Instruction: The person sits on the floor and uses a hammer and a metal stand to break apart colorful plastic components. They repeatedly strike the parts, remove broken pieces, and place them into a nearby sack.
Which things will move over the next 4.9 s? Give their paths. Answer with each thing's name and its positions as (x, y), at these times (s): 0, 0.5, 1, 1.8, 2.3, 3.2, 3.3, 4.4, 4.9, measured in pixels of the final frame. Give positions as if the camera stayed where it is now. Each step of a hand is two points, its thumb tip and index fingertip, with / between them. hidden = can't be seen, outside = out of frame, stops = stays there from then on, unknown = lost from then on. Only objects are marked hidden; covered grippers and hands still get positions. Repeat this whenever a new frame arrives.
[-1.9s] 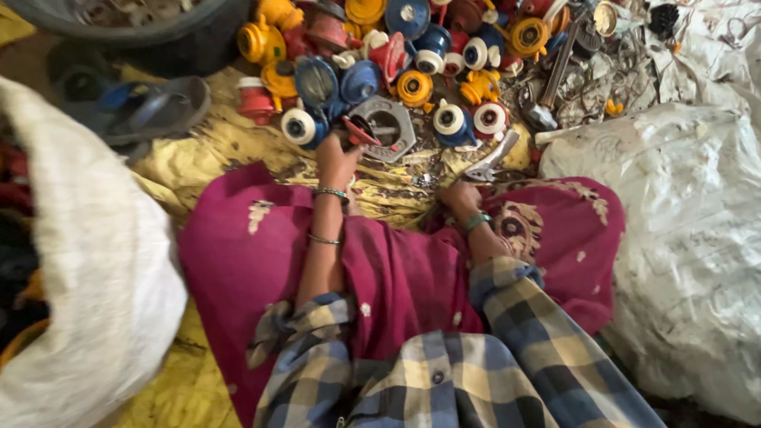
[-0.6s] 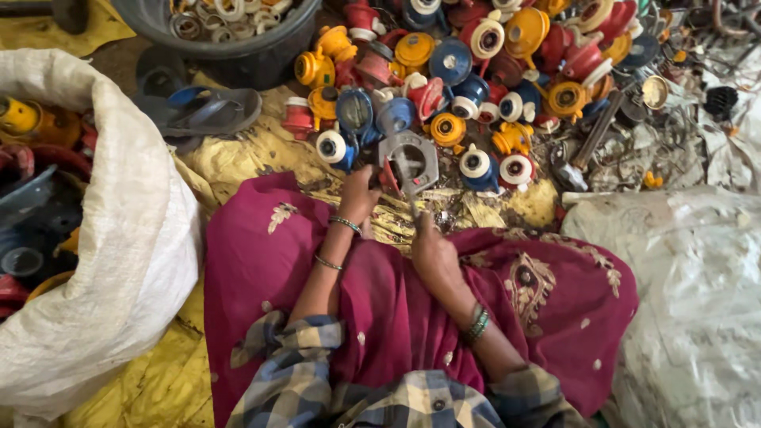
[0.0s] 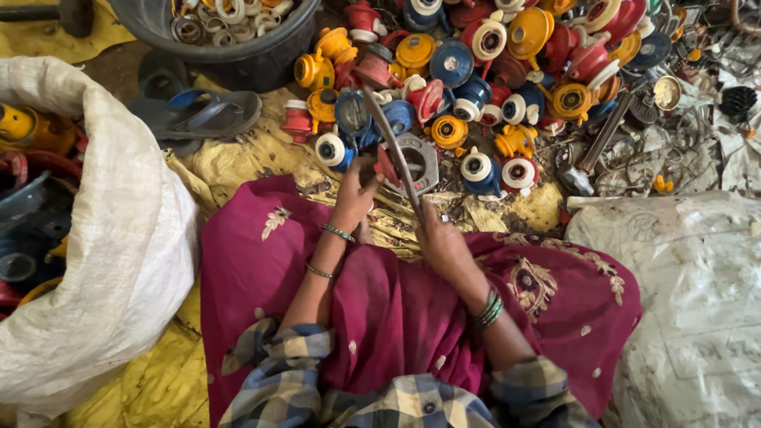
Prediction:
long metal knife: (396, 155) (403, 155) (399, 142) (396, 150) (389, 163) (388, 171) (390, 168) (445, 152) (370, 138)
left hand: (381, 178)/(373, 164) (384, 187)/(375, 174) (382, 179)/(376, 163) (388, 188)/(376, 170) (370, 177)/(374, 174) (367, 191)/(371, 179) (368, 187)/(369, 178) (375, 173)/(380, 169) (361, 166)/(375, 165)
right hand: (417, 225)/(426, 203) (418, 221)/(425, 207) (425, 225)/(432, 202) (426, 227)/(431, 202) (425, 229)/(429, 204) (420, 231)/(423, 225) (420, 230)/(423, 224) (436, 215)/(451, 195) (393, 200)/(398, 183)

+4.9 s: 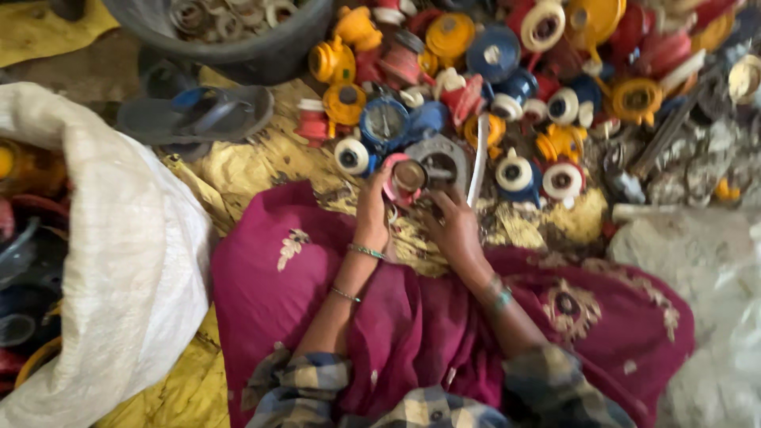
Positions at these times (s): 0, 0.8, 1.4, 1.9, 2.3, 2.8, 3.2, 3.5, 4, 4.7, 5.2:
red round regulator housing: (404, 178) (397, 189) (400, 180) (388, 180) (345, 163) (357, 165) (356, 166) (373, 165) (387, 164) (376, 176) (403, 184)
round brownish metal disc: (409, 176) (400, 188) (405, 196) (409, 202) (412, 218) (417, 238) outside hidden hidden hidden hidden
left hand: (385, 172)/(400, 171) (373, 169)/(394, 173) (401, 173)/(405, 166) (369, 158)/(379, 172) (313, 150)/(331, 148) (333, 153)/(344, 146) (343, 162)/(343, 146) (352, 156)/(361, 147) (381, 156)/(389, 150) (367, 164)/(372, 159) (397, 174)/(398, 167)
right hand: (420, 213)/(426, 195) (414, 76)/(430, 83) (407, 191)/(420, 197) (412, 210)/(420, 219) (383, 305)/(379, 301) (423, 251)/(427, 238) (444, 48)/(436, 40) (399, 105)/(399, 95) (389, 175)/(410, 182) (393, 201)/(405, 210) (425, 193)/(422, 200)

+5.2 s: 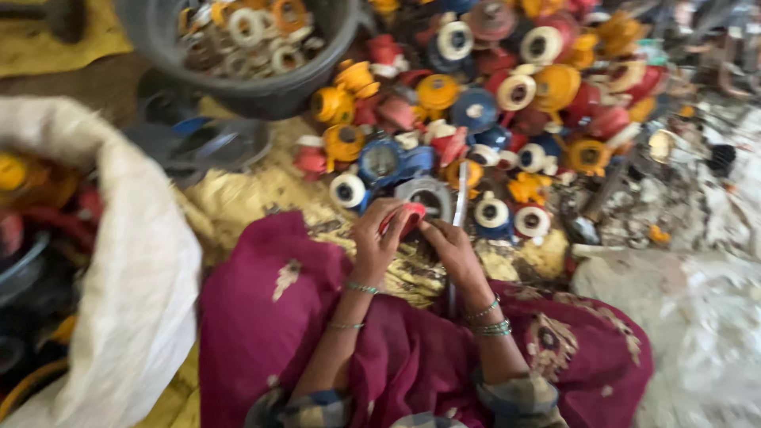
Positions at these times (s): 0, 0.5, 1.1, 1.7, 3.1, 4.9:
red round regulator housing: (405, 218) (404, 223) (367, 214) (361, 183) outside outside
left hand: (404, 209)/(404, 202) (421, 230)/(415, 208) (376, 199)/(378, 198) (331, 179)/(347, 173) (65, 410)/outside (301, 348)/(287, 349)
right hand: (424, 227)/(420, 233) (426, 225)/(428, 225) (388, 218)/(392, 226) (417, 271)/(415, 261) (405, 187)/(396, 206) (435, 248)/(420, 227)

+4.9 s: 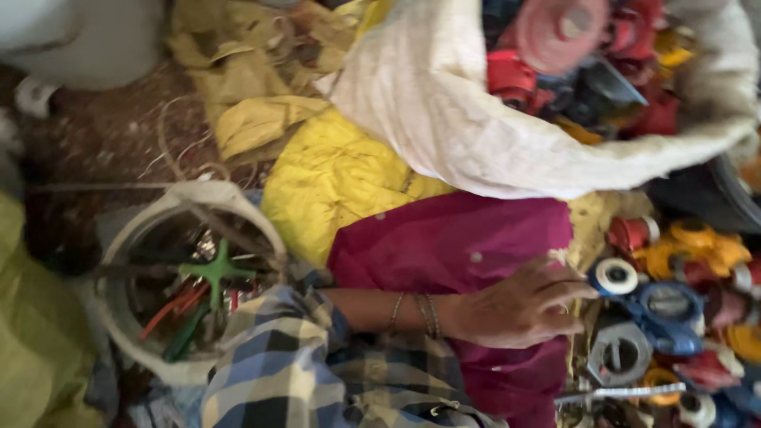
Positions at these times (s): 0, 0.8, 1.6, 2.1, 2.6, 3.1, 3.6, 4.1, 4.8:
red regulator with white cap: outside outside outside outside outside outside (668, 427) (646, 422) (628, 412)
left hand: (568, 335)/(577, 327) (648, 383)/(669, 379) (682, 362)/(706, 350) (681, 353)/(701, 341) (681, 353)/(700, 343) (686, 357)/(708, 346) outside/(709, 425) outside/(664, 405) outside/(635, 392)
right hand: (597, 416)/(606, 392) outside outside outside outside outside (637, 425)/(607, 386) (627, 420)/(599, 395) outside/(593, 399)

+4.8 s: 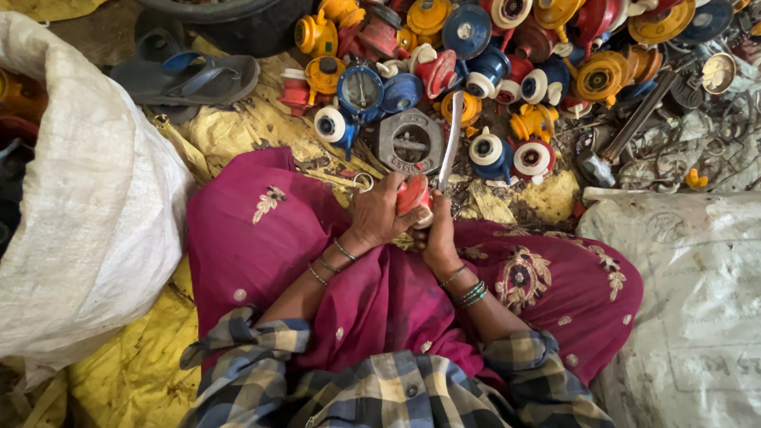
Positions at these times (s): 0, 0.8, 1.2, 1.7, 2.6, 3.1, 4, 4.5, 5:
red regulator with white cap: (414, 200) (397, 193) (395, 191) (397, 187) outside outside stops
red regulator with cream cap: outside outside outside outside outside outside (453, 156) (357, 166) (371, 163)
left hand: (426, 213)/(407, 177) (383, 173)/(386, 183) (389, 175)/(384, 179) (395, 177)/(389, 165) (370, 151)/(381, 150) (379, 148)/(391, 149) (410, 189)/(397, 129) (359, 150)/(356, 151) (392, 181)/(358, 139)
right hand: (443, 192)/(415, 204) (385, 214)/(418, 176) (391, 210)/(420, 178) (396, 202)/(414, 176) (481, 43)/(496, 17) outside (462, 158)/(466, 148) (434, 206)/(450, 191) (421, 222)/(441, 205)

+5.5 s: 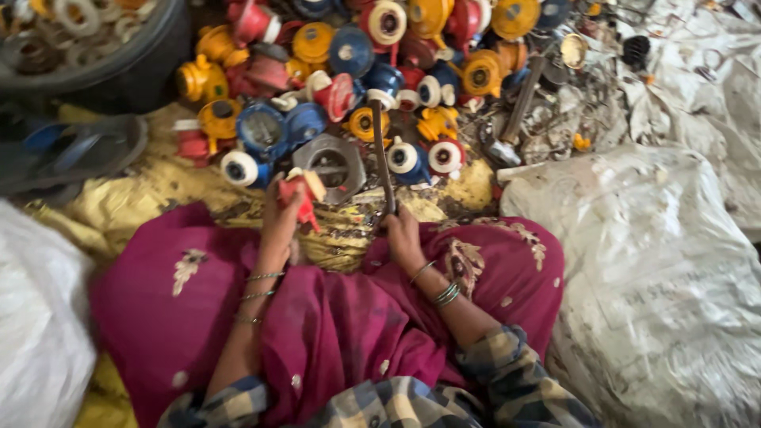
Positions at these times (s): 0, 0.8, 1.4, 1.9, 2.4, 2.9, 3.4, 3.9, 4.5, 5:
long metal knife: (383, 164) (477, 137) (472, 166) stops
red regulator with cream cap: (301, 194) (315, 180) (315, 180) (314, 180) (299, 200) (290, 199) (283, 203) (287, 201) stops
hammer with wooden handle: (518, 109) (518, 109) (518, 109) (548, 80) (568, 144) (419, 233) (334, 227) (348, 221) (355, 223) (348, 224)
left hand: (298, 188)/(284, 172) (291, 179)/(285, 172) (272, 182)/(281, 175) (268, 179)/(283, 176) (280, 183)/(294, 185) (288, 179)/(294, 179) (283, 175)/(296, 183) (281, 177)/(294, 188) stops
right hand: (386, 217)/(383, 215) (463, 164)/(464, 164) (523, 115)/(519, 101) (526, 114)/(517, 102) (536, 151)/(540, 152) (440, 235)/(428, 237) (369, 237)/(367, 237) (400, 237)/(392, 231) (405, 233)/(396, 226) (378, 230)/(374, 230)

